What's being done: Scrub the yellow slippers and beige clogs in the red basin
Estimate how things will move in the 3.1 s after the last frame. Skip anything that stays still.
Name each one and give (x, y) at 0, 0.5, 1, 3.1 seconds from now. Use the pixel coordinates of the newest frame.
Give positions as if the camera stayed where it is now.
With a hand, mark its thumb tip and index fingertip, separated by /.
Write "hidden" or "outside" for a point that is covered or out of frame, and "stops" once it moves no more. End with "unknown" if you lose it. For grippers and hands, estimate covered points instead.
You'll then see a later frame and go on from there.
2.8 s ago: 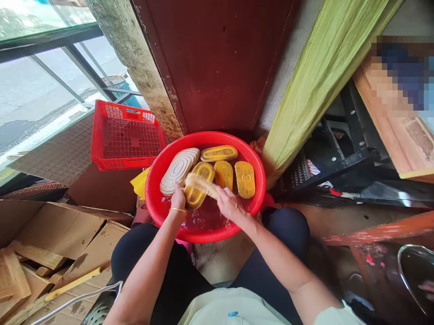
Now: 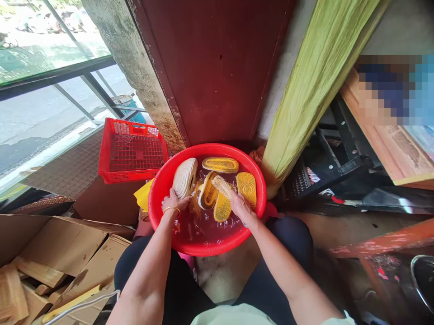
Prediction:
scrub brush with blue handle: (224, 189) (227, 187) (222, 184) (223, 173)
beige clog: (184, 179) (197, 179) (215, 180) (205, 195)
right hand: (233, 199)/(230, 192) (234, 198)/(232, 189) (231, 196)/(228, 184) (232, 188)/(230, 177)

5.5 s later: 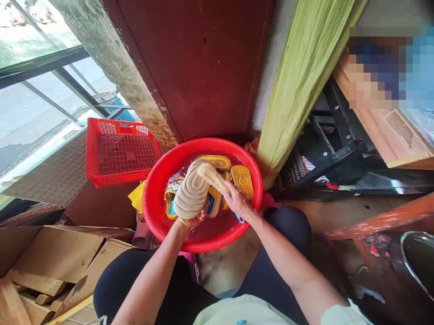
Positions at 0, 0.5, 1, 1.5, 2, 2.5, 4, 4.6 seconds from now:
scrub brush with blue handle: (215, 179) (203, 189) (190, 193) (185, 195) (209, 186) (202, 188) (210, 184) (215, 182)
beige clog: hidden (175, 207) (183, 186) (185, 181) (189, 184) hidden (192, 188) (192, 183)
right hand: (225, 192)/(222, 182) (217, 198)/(211, 185) (210, 202)/(201, 188) (212, 201)/(201, 192) (223, 194)/(212, 184) (217, 197)/(207, 187) (221, 193)/(212, 182) (227, 189)/(223, 177)

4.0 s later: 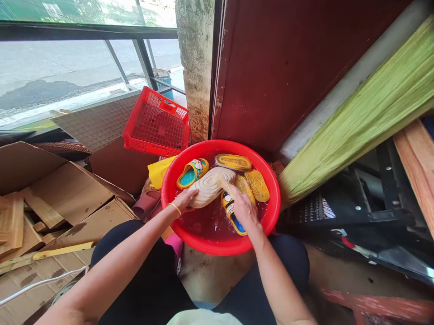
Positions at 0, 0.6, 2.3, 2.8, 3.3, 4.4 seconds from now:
scrub brush with blue handle: (231, 190) (235, 190) (251, 186) (262, 185) (253, 187) (238, 195)
beige clog: (210, 186) (211, 181) (214, 161) (204, 175) stops
yellow slipper with blue insole: (234, 214) (234, 214) (234, 214) (234, 214) (234, 214) (217, 209)
left hand: (198, 191)/(197, 193) (211, 207)/(204, 186) (210, 183)/(200, 165) (198, 175)/(200, 180) (196, 183)/(196, 174) (210, 199)/(212, 195)
right hand: (238, 203)/(233, 189) (244, 201)/(244, 189) (256, 196)/(260, 185) (261, 195)/(267, 188) (254, 194)/(252, 194) (243, 205)/(244, 193)

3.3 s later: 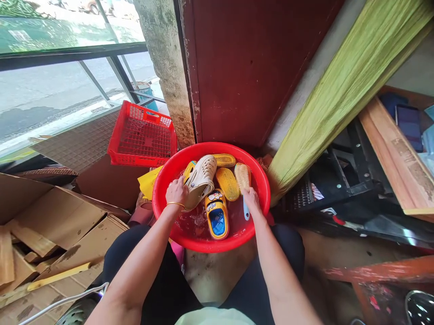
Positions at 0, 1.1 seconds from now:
scrub brush with blue handle: (243, 181) (229, 191)
yellow slipper with blue insole: (216, 214) (208, 208)
left hand: (186, 186)/(186, 178) (203, 199)/(205, 196)
right hand: (245, 188)/(243, 189) (235, 200)/(235, 188)

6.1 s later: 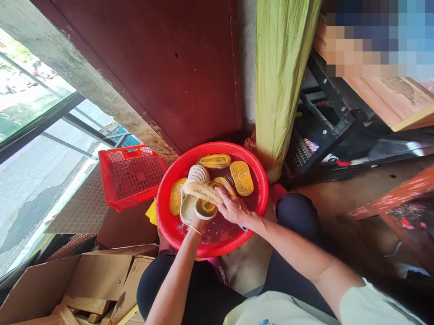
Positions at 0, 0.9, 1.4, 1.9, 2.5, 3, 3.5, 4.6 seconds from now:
scrub brush with blue handle: (205, 193) (204, 195) (212, 195) (233, 180) (229, 184) (216, 209) (225, 196) (239, 174)
yellow slipper with blue insole: (207, 204) (212, 189) (211, 195) (211, 195) (213, 196) (212, 196) (211, 196) (181, 187)
left hand: (211, 204)/(208, 199) (178, 197)/(198, 191) (198, 198)/(201, 195) (200, 202)/(198, 198) (197, 199)/(201, 195) unknown
right hand: (219, 204)/(215, 187) (220, 204)/(217, 194) (227, 203)/(221, 190) (238, 190)/(236, 174) (237, 197)/(231, 182) (236, 212)/(219, 204) (240, 202)/(227, 191) (251, 184)/(248, 169)

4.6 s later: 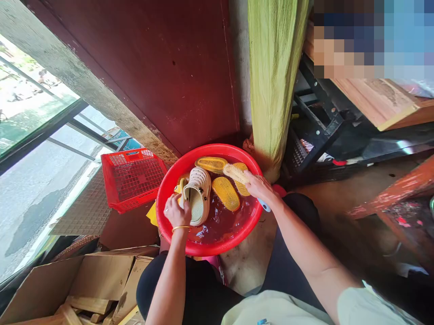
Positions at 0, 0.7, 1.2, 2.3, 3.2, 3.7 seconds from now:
scrub brush with blue handle: (237, 175) (242, 176) (209, 193) (221, 175) (219, 179) (204, 182)
yellow slipper with blue insole: (180, 188) (177, 199) stops
yellow slipper with brown insole: (226, 193) (226, 187) hidden (199, 194) stops
left hand: (188, 202)/(185, 197) (233, 201)/(222, 190) unknown
right hand: (249, 184)/(246, 170) (253, 185)/(248, 173) (225, 201)/(218, 187) (227, 188)/(223, 177) (226, 186)/(224, 176) (220, 195)/(213, 184)

